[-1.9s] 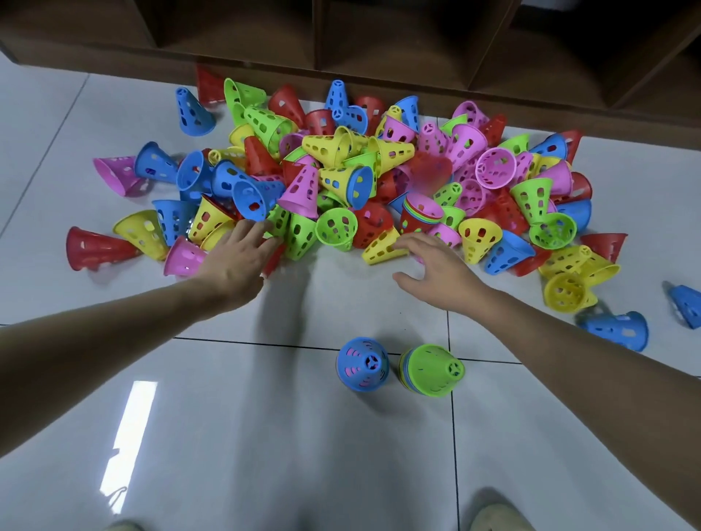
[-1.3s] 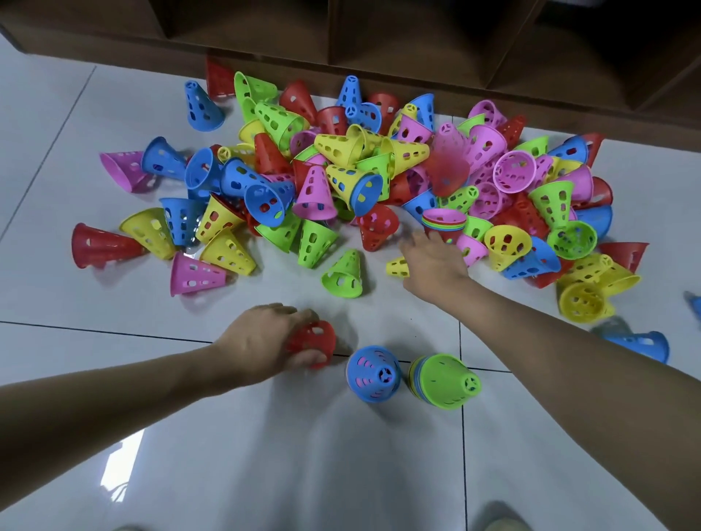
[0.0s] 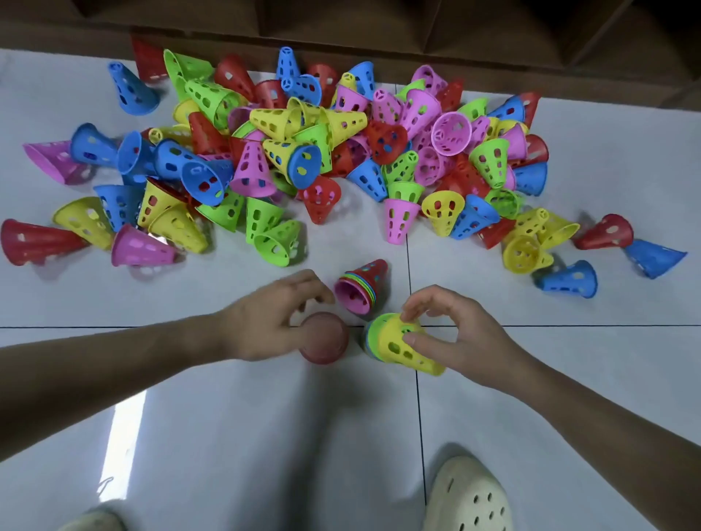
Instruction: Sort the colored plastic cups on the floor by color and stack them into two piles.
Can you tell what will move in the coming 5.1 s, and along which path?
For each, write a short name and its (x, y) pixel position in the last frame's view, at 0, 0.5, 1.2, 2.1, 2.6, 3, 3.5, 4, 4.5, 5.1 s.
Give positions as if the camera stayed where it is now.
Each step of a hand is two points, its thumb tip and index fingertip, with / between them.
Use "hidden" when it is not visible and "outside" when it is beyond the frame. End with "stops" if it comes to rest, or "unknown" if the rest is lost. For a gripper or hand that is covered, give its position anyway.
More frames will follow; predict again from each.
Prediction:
yellow perforated cup: (401, 343) (386, 334) (386, 334) (386, 334) hidden hidden hidden hidden hidden hidden
green perforated cup: (279, 242) (285, 237) (310, 261) (323, 338) (323, 338) (323, 338) (323, 338) (323, 338) hidden hidden
red perforated cup: (372, 275) (377, 276) (370, 265) (404, 326) (383, 331) stops
green perforated cup: (262, 217) (262, 217) (262, 217) (262, 217) (260, 228) (282, 250) (285, 272) (275, 288) (331, 337) (324, 339)
blue perforated cup: hidden hidden hidden (376, 260) (376, 260) (377, 259) (363, 264) (376, 253) (399, 229) (406, 323)
pink perforated cup: (352, 296) (352, 296) (352, 296) (352, 296) (352, 296) (352, 296) (332, 267) (359, 272) hidden hidden
left hand: (337, 330)/(332, 306) (298, 248)/(272, 217) (321, 284)/(310, 260) (291, 277)/(295, 252) (264, 250)/(252, 204) (287, 268)/(269, 227) (278, 284)/(293, 235) (288, 303)/(276, 278) (335, 346)/(335, 317) (276, 274)/(275, 275)
right hand: (407, 336)/(405, 317) (390, 265)/(400, 286) (365, 251)/(375, 257) (423, 298)/(416, 290) (398, 264)/(395, 267) (376, 258)/(388, 282) (351, 251)/(358, 270) (361, 249)/(376, 258) (388, 241)/(403, 228) (397, 344)/(400, 302)

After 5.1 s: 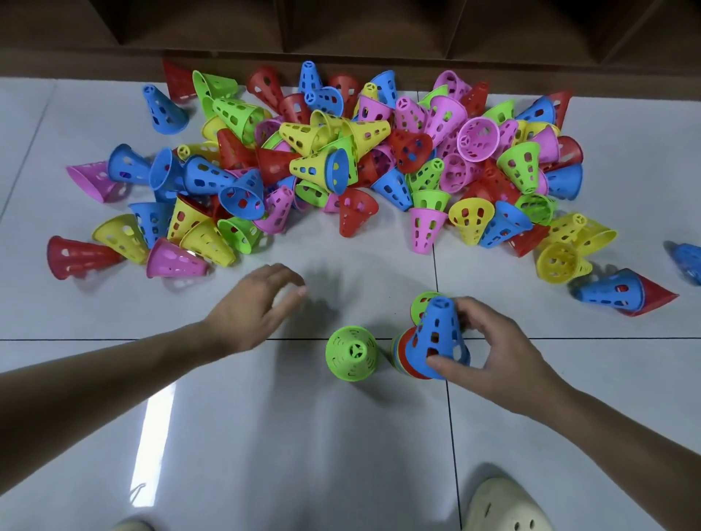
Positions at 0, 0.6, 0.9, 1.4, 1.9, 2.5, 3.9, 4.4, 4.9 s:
blue perforated cup: (438, 338) (423, 353) (423, 353) (423, 353) (423, 353) hidden hidden hidden hidden
green perforated cup: (239, 234) (250, 236) (274, 292) (289, 323) (328, 316) (358, 357) (354, 355) (354, 355) hidden
green perforated cup: (424, 307) (424, 310) (431, 308) (441, 292) (455, 316) (431, 355) (425, 352) (425, 352) hidden
green perforated cup: hidden hidden hidden (423, 310) (423, 310) (423, 310) (433, 304) (469, 300) (428, 353)
pink perforated cup: (276, 209) (276, 209) (276, 209) (276, 209) (276, 209) (276, 209) (302, 300) (318, 316) (352, 357)
left hand: (304, 288)/(302, 288) (272, 248)/(242, 222) (287, 299)/(265, 275) (305, 329)/(296, 316) (341, 316)/(344, 297) (376, 371)/(379, 333) (302, 309)/(301, 279) (316, 314)/(311, 271) (356, 374)/(367, 329)
right hand: (430, 361)/(433, 317) (430, 300)/(435, 288) (429, 325)/(436, 295) (438, 300)/(448, 285) (450, 322)/(461, 297) (428, 375)/(428, 334) (433, 313)/(437, 290) (484, 287)/(481, 280) (432, 375)/(432, 339)

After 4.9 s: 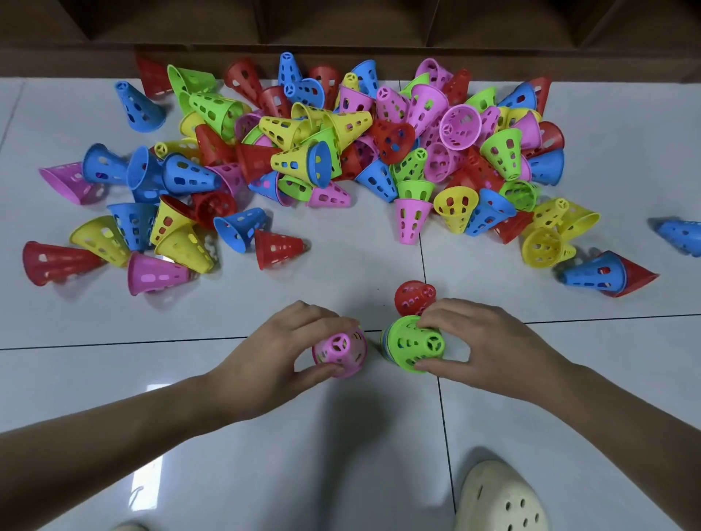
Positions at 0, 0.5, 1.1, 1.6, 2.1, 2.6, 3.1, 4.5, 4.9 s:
red perforated cup: (278, 249) (278, 249) (281, 246) (273, 296) (314, 307) (342, 346) (341, 345) hidden hidden
red perforated cup: (414, 297) (414, 297) (416, 296) (424, 296) (465, 286) (421, 342) (404, 342) (404, 342) hidden
pink perforated cup: hidden hidden hidden hidden (418, 300) (418, 300) (417, 301) (425, 344) (414, 341)
blue perforated cup: (239, 229) (239, 229) (239, 229) (239, 229) (239, 229) (239, 229) (248, 240) (342, 348) (342, 346)
left hand: (343, 367)/(353, 321) (304, 286)/(313, 261) (283, 256)/(283, 213) (284, 310)/(272, 288) (312, 305)/(307, 275) (342, 374)/(341, 327) (258, 256)/(235, 223) (348, 374)/(354, 325) (274, 319)/(282, 279)
right hand: (418, 364)/(418, 328) (439, 302)/(437, 297) (422, 312)/(416, 284) (429, 310)/(427, 285) (476, 277)/(477, 273) (434, 354)/(438, 330) (419, 311)/(419, 286) (430, 368)/(425, 327) (402, 302)/(400, 288)

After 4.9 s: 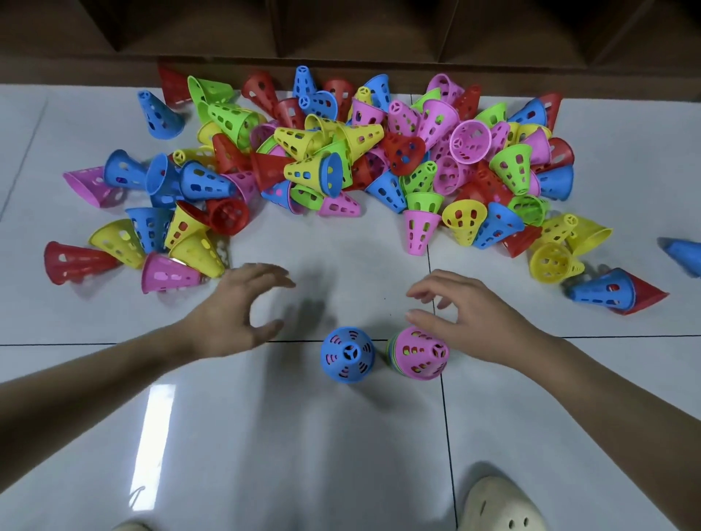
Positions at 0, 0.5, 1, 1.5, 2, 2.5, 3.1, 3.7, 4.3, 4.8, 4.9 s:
yellow perforated cup: (199, 253) (209, 263) (242, 279) (279, 295) (341, 356) (349, 354) (350, 356) (350, 356) hidden hidden hidden
pink perforated cup: (419, 231) (420, 230) (419, 226) (429, 235) (456, 324) (421, 353) (421, 353) (421, 353) (421, 353) hidden hidden
pink perforated cup: (169, 274) (169, 274) (169, 274) (169, 274) (169, 274) (169, 274) (182, 268) (227, 279) (346, 353) stops
yellow perforated cup: (463, 220) (463, 220) (463, 220) (463, 220) (463, 220) (463, 220) (439, 235) (418, 261) (455, 323) (428, 354) (422, 352)
left hand: (283, 325)/(292, 287) (200, 285)/(218, 250) (246, 302)/(249, 263) (290, 296)/(287, 286) (344, 373)/(351, 329) (337, 372)/(345, 334) (180, 299)/(188, 254) (241, 290)/(240, 269) (352, 358)/(354, 318) (352, 369)/(355, 331) (345, 360)/(348, 325)
right hand: (410, 313)/(408, 299) (408, 256)/(420, 246) (402, 238)/(416, 242) (432, 249)/(432, 247) (468, 346)/(457, 310) (448, 319)/(449, 302) (432, 259)/(451, 220) (415, 267)/(418, 257) (459, 333)/(448, 300) (435, 377)/(427, 336) (433, 375)/(426, 334)

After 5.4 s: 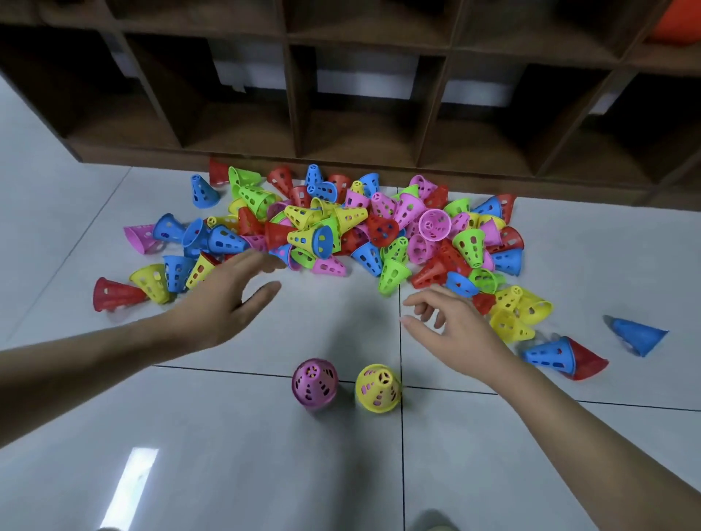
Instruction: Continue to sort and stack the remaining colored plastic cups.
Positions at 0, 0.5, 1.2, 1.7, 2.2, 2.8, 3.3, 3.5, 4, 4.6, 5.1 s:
yellow perforated cup: (302, 240) (302, 240) (306, 243) (309, 246) (323, 275) (320, 387) (319, 394) (319, 394) (319, 394) hidden hidden
blue perforated cup: (322, 242) (322, 242) (324, 243) (339, 256) (391, 271) (378, 385) (378, 385) (378, 385) (378, 385) (378, 385) hidden
pink perforated cup: (329, 267) (329, 267) (329, 267) (329, 267) (329, 267) (329, 267) (329, 267) (323, 290) (300, 277) (298, 367) (309, 373)
green perforated cup: (392, 276) (392, 276) (392, 276) (392, 276) (392, 276) (392, 276) (392, 276) (392, 274) (389, 266) (379, 300) (364, 370)
left hand: (279, 284)/(285, 268) (242, 212)/(251, 180) (294, 259)/(300, 228) (293, 239)/(293, 240) (297, 266)/(283, 259) (304, 382)/(318, 361) (321, 284)/(336, 262) (321, 300)/(324, 283) (310, 285)/(312, 281) (299, 387)/(319, 347) (298, 316)/(308, 306)
right hand: (403, 321)/(405, 312) (385, 219)/(383, 204) (309, 255)/(323, 222) (321, 265)/(333, 246) (363, 281)/(371, 256) (378, 361)/(385, 348) (387, 289)/(406, 286) (379, 281)/(391, 285) (380, 273)/(388, 272) (380, 301)/(381, 288) (379, 370)/(385, 349)

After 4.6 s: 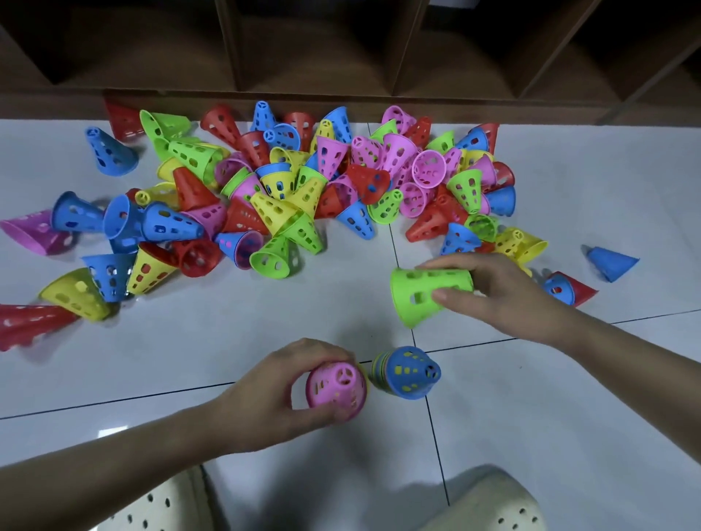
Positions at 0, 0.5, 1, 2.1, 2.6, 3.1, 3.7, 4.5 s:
green perforated cup: (427, 293) (414, 374) (410, 369) (410, 369) (410, 369) hidden hidden hidden
green perforated cup: (273, 257) (273, 257) (279, 265) (322, 324) (342, 384) stops
blue perforated cup: (356, 219) (356, 219) (356, 219) (401, 245) (441, 347) (413, 373) stops
green perforated cup: (302, 232) (302, 232) (302, 232) (302, 232) (302, 232) (302, 232) (300, 262) (329, 293)
green perforated cup: (386, 207) (386, 207) (386, 207) (386, 207) (386, 207) (386, 207) (380, 221) (451, 325)
left hand: (345, 413)/(354, 358) (311, 318)/(312, 297) (283, 283)/(279, 262) (327, 329)/(329, 294) (333, 401)/(351, 356) (284, 261)/(305, 224) (290, 290)/(289, 246) (323, 314)/(324, 319)
right hand: (428, 294)/(418, 273) (433, 372)/(423, 338) (382, 249)/(389, 229) (405, 233)/(399, 238) (445, 357)/(437, 328) (417, 248)/(419, 230) (383, 224)/(388, 211) (461, 331)/(463, 310)

